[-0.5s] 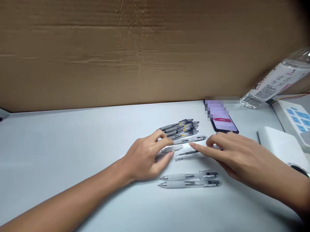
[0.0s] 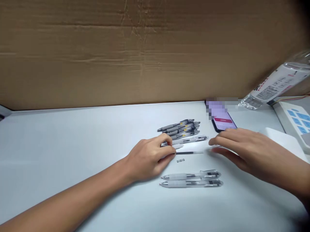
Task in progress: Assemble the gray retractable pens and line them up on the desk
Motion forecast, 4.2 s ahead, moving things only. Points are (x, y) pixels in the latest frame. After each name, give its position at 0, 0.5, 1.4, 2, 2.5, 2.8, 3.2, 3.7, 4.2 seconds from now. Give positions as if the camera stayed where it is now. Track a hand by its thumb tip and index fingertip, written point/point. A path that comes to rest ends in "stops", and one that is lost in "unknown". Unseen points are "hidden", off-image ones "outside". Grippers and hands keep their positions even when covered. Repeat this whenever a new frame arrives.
clear retractable pen with pale gray grip: (212, 150) (206, 156) (198, 157) (194, 162) (191, 161) (192, 159) (194, 157) (199, 154) (190, 163)
left hand: (172, 155)/(176, 156) (172, 156)/(171, 158) (176, 163)/(183, 159) (182, 162)/(182, 162) (185, 162)/(183, 160) (181, 164)/(181, 159) (178, 161)/(176, 161) (178, 160)/(175, 161) (186, 168)/(180, 162)
right hand: (216, 151)/(214, 150) (214, 156)/(201, 155) (202, 161)/(201, 160) (196, 163)/(188, 166) (194, 165)/(182, 160) (191, 164)/(187, 163) (191, 162)/(191, 160) (199, 161)/(194, 158) (194, 165)/(188, 168)

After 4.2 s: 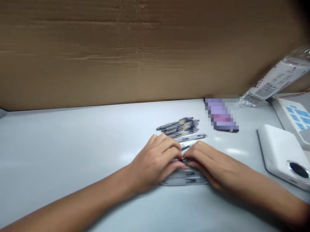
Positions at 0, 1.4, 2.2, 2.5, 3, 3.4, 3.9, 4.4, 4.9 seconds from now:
clear retractable pen with pale gray grip: (189, 161) (216, 145) (203, 150) (204, 146) (213, 139) (207, 147) (206, 146) (206, 146) (201, 151)
thin black ink refill: (185, 148) (187, 150) (185, 152) (183, 146) (193, 134) (195, 148) (193, 148) (193, 147) (192, 152)
left hand: (185, 166)/(179, 161) (174, 152)/(172, 154) (175, 153)/(172, 155) (179, 156)/(177, 145) (176, 154)/(176, 155) (176, 151)/(175, 156) (175, 151)/(176, 155) (174, 150)/(177, 154) (179, 155)/(180, 149)
right hand: (193, 163)/(187, 166) (209, 148)/(204, 148) (199, 152)/(191, 151) (198, 148)/(193, 148) (204, 140)/(195, 136) (211, 148)/(192, 144) (209, 148)/(191, 145) (211, 147)/(191, 144) (204, 153)/(189, 151)

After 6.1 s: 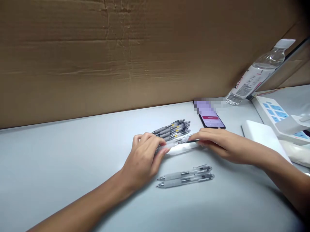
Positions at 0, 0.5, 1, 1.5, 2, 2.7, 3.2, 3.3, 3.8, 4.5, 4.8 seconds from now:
clear retractable pen with pale gray grip: (187, 141) (184, 142) (182, 153) (182, 153) (185, 146) (185, 159) (186, 170) stops
clear retractable pen with pale gray grip: (177, 140) (177, 140) (177, 140) (177, 140) (177, 140) (177, 140) (177, 140) (177, 141) (180, 148) (180, 149) (183, 153)
clear retractable pen with pale gray grip: (184, 173) (184, 173) (184, 173) (184, 173) (184, 173) (184, 173) (186, 177) stops
clear retractable pen with pale gray grip: (185, 181) (185, 181) (185, 181) (185, 181) (185, 181) (185, 181) (186, 185) stops
pale gray pen grip section: (168, 146) (170, 145) (172, 154) (171, 153) (174, 147) (177, 160) hidden hidden hidden hidden hidden
left hand: (164, 148)/(166, 148) (165, 150)/(165, 151) (167, 151)/(167, 161) (174, 160)/(174, 150) (170, 153)/(168, 150) (170, 163)/(172, 160) (176, 188)/(176, 174) (177, 189)/(177, 174) (166, 151)/(169, 148) (164, 149)/(164, 160) (168, 152)/(165, 165)
right hand: (202, 145)/(189, 143) (203, 145)/(189, 143) (189, 156)/(184, 156) (188, 156)/(184, 156) (192, 151)/(187, 149) (190, 157)/(191, 162) (187, 155)/(183, 155) (189, 147)/(184, 142) (192, 150)/(189, 152) (192, 149)/(186, 147) (193, 156)/(188, 148)

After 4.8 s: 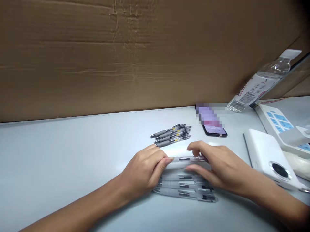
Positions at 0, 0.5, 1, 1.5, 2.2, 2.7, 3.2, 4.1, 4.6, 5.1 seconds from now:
clear retractable pen with pale gray grip: (183, 159) (183, 160) (181, 158) (202, 149) (207, 151) (210, 153) (202, 159) (189, 162) (182, 163) (186, 165)
dark gray pen with yellow label: (173, 140) (173, 140) (173, 140) (173, 140) (176, 145) stops
pale gray pen grip section: hidden hidden (171, 159) (165, 150) (166, 153) (170, 153) stops
thin black ink refill: hidden hidden hidden (190, 153) (182, 159) (180, 158) (177, 154) stops
small metal spring: hidden hidden hidden (181, 157) (173, 171) stops
small black pen plunger: hidden hidden hidden hidden hidden hidden (177, 165) (171, 164) stops
left hand: (168, 157)/(164, 171) (168, 160)/(160, 174) (167, 152)/(154, 168) (163, 147)/(158, 152) (165, 154)/(163, 155) (169, 162)/(168, 157) (167, 161)/(169, 155) (170, 165)/(174, 162) (173, 167)/(178, 168) (172, 161)/(171, 159)
right hand: (193, 163)/(188, 154) (192, 165)/(182, 156) (195, 159)/(181, 157) (208, 152)/(195, 151) (216, 154)/(185, 151) (210, 157)/(209, 155) (206, 159)/(202, 163) (203, 162)/(192, 160) (191, 166)/(183, 165) (188, 165)/(182, 166)

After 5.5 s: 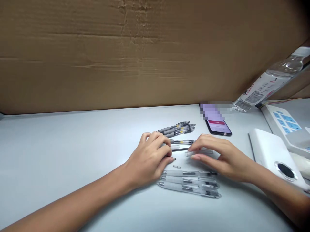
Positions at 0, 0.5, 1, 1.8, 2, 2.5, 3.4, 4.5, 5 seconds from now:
clear retractable pen with pale gray grip: (200, 153) (189, 166) (197, 154) (214, 145) (210, 146) (204, 154) (205, 146) (199, 153) (194, 157)
thin black ink refill: (181, 150) (181, 150) (181, 150) (186, 150) (186, 150) (184, 153) (191, 144) (187, 152) (182, 157)
small metal spring: (177, 167) (177, 167) (177, 167) (177, 167) (177, 167) (177, 167) (179, 167) (178, 153) (174, 157)
small black pen plunger: (174, 159) (177, 164) hidden hidden hidden hidden hidden hidden hidden
left hand: (172, 156)/(170, 159) (183, 171)/(175, 164) (174, 156)/(175, 155) (170, 152)/(169, 155) (170, 152)/(169, 155) (170, 153)/(169, 155) (176, 165)/(178, 168) (172, 152)/(175, 157) (179, 162)/(180, 153)
right hand: (195, 157)/(191, 155) (187, 167)/(182, 165) (197, 159)/(193, 156) (206, 148)/(208, 148) (204, 147)/(206, 149) (200, 154)/(201, 158) (204, 149)/(187, 141) (203, 157)/(184, 152) (196, 163)/(178, 156)

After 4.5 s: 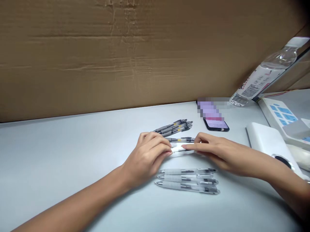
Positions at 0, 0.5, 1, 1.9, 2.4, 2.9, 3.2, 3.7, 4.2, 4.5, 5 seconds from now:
clear retractable pen with pale gray grip: (196, 150) (191, 155) (194, 140) (182, 151) (186, 149) (187, 148) (187, 148) (187, 154) (187, 164) (188, 168) (187, 168)
pale gray pen grip section: hidden hidden (170, 145) (174, 151) (174, 149) (176, 148) (175, 149) (179, 154) hidden hidden hidden
thin black ink refill: (184, 150) (179, 155) (182, 141) hidden hidden hidden hidden hidden hidden hidden hidden
left hand: (169, 151)/(172, 155) (176, 160)/(177, 152) (165, 145)/(163, 147) (170, 149)/(170, 154) (176, 157)/(171, 142) (172, 151)/(168, 153) (174, 157)/(172, 142) (171, 156)/(173, 159) (175, 169)/(179, 165) (174, 166)/(178, 168) (167, 148)/(170, 147)
right hand: (200, 154)/(182, 150) (194, 161)/(176, 155) (202, 144)/(188, 141) (192, 156)/(182, 150) (193, 154)/(187, 151) (194, 153)/(188, 151) (193, 155)/(188, 151) (193, 156)/(188, 156) (189, 156)/(183, 156) (191, 143)/(187, 137) (194, 145)/(189, 146)

